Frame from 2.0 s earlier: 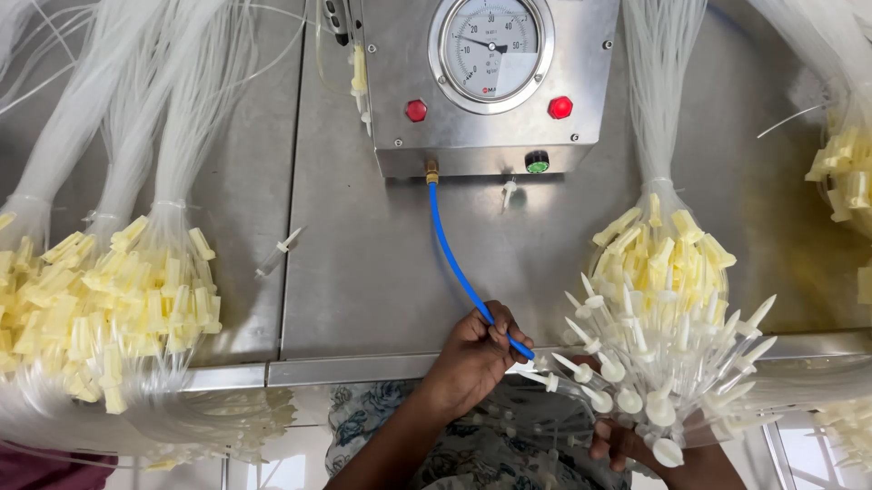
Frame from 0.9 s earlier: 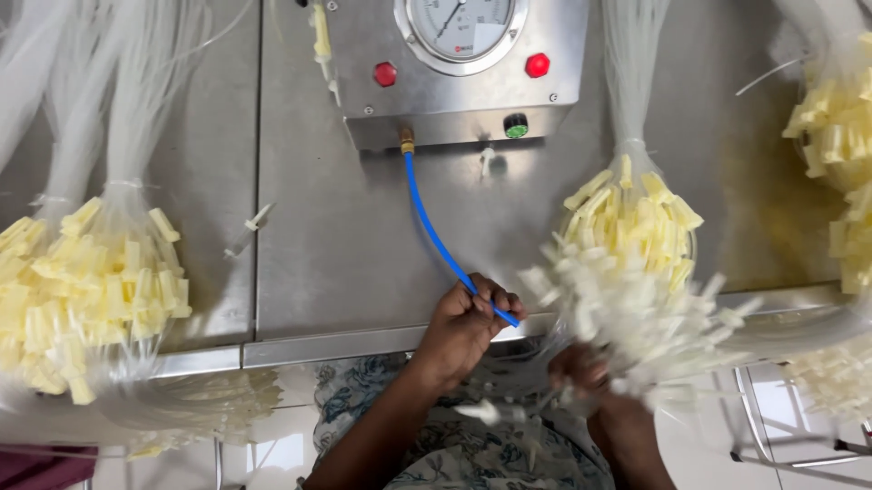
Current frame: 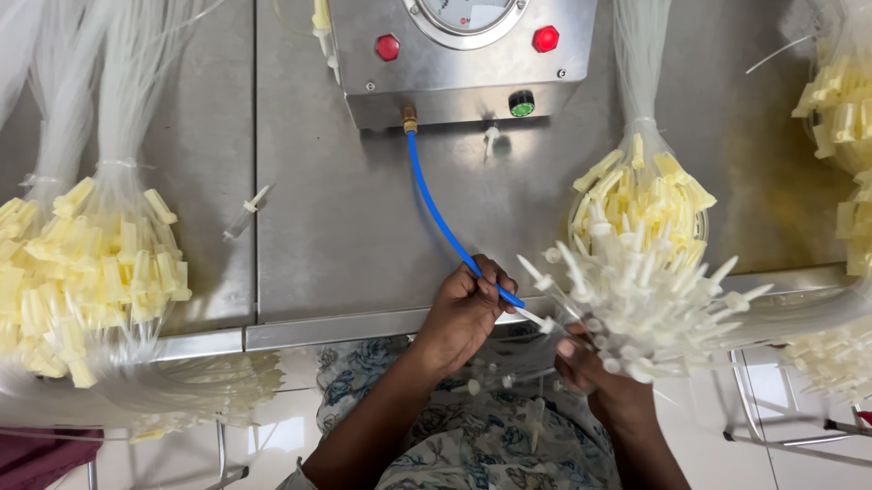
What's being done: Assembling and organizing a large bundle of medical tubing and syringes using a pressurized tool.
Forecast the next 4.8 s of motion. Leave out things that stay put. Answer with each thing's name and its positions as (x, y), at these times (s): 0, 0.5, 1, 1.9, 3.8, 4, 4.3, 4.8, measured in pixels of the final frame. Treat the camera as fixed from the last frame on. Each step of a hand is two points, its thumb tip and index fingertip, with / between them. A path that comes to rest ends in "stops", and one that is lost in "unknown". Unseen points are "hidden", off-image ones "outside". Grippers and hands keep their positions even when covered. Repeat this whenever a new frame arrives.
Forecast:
bundle of clear IV tubing with white spikes: (640, 302) (643, 308) (633, 298) (652, 305) hidden (658, 321) (622, 296) (568, 313)
left hand: (498, 285)/(488, 288) (497, 285)/(491, 283) (499, 291)/(488, 285) (499, 291)/(488, 289) (493, 284)/(487, 289) (489, 294)/(477, 291) (493, 296)/(480, 293) (500, 312)/(482, 297)
right hand: (568, 348)/(572, 330) (569, 344)/(577, 327) (554, 329)/(557, 317) (592, 370)/(588, 351) unknown

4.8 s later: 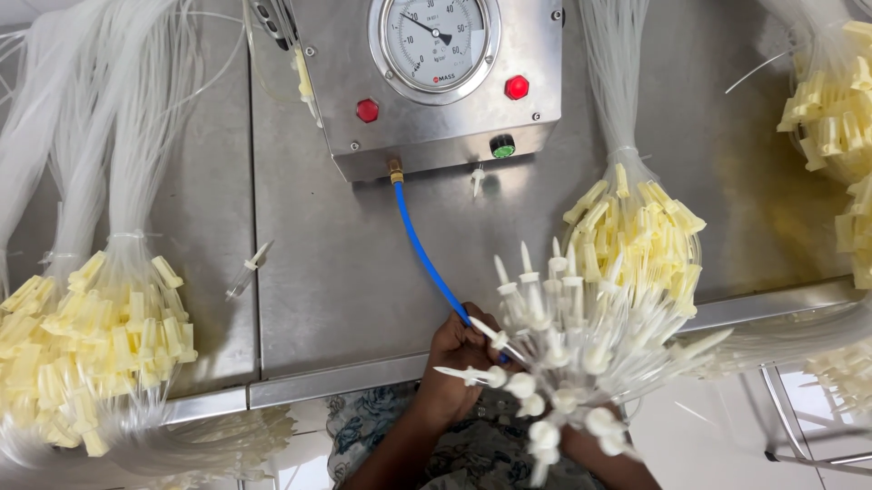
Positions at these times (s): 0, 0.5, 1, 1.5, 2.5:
bundle of clear IV tubing with white spikes: (579, 340) (588, 372) (687, 378) (694, 381) (633, 317)
left hand: (495, 352)/(475, 338) (491, 334)/(480, 334) (489, 326)/(482, 326) (487, 326)/(484, 327) (492, 322)/(492, 324)
right hand: (573, 383)/(542, 376) (602, 489)/(591, 463) (601, 408)/(583, 380) (602, 412)/(585, 383) (572, 368)/(566, 354)

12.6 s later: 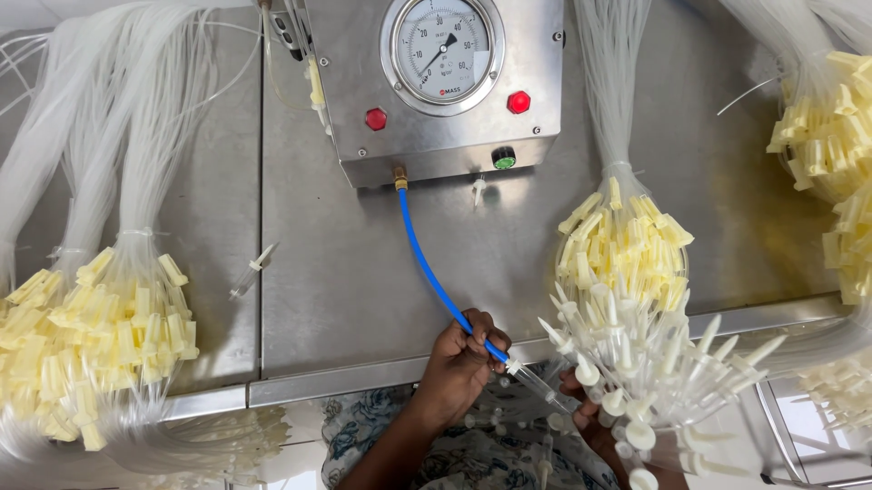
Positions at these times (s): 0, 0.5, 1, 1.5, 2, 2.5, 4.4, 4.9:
bundle of clear IV tubing with white spikes: hidden hidden (591, 330) (637, 362) (629, 357) (582, 332) hidden hidden

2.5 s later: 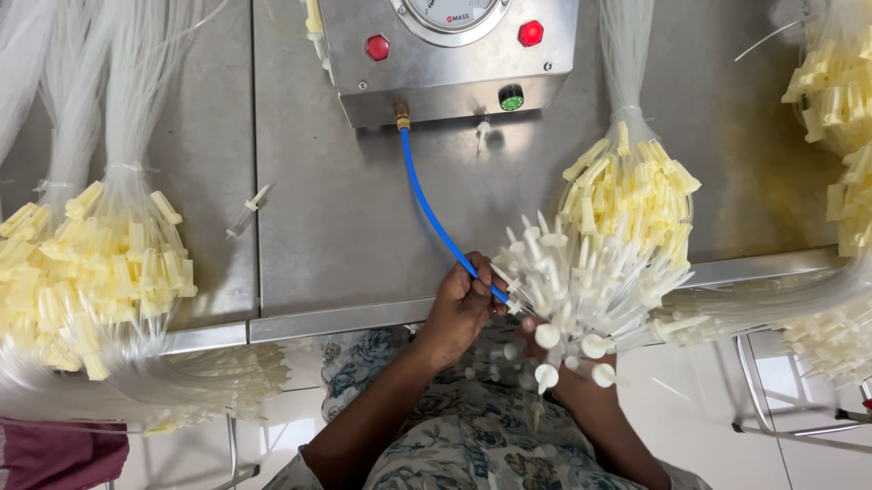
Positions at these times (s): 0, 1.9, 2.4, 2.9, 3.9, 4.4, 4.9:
bundle of clear IV tubing with white spikes: (583, 286) hidden hidden (630, 289) hidden hidden (614, 292)

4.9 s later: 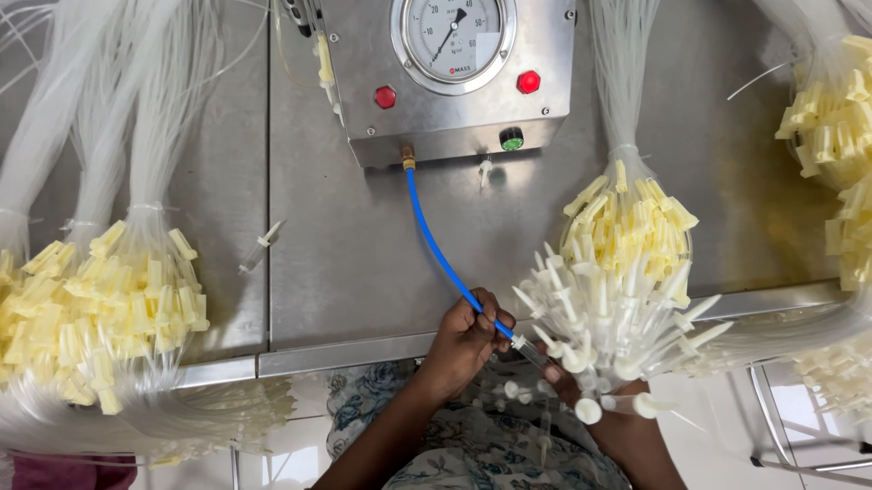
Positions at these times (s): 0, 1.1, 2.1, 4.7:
bundle of clear IV tubing with white spikes: (613, 320) (615, 317) (579, 305) (624, 320)
right hand: (554, 476)/(559, 451) (593, 381)/(566, 360) (527, 346)/(528, 349) (577, 457)/(581, 451)

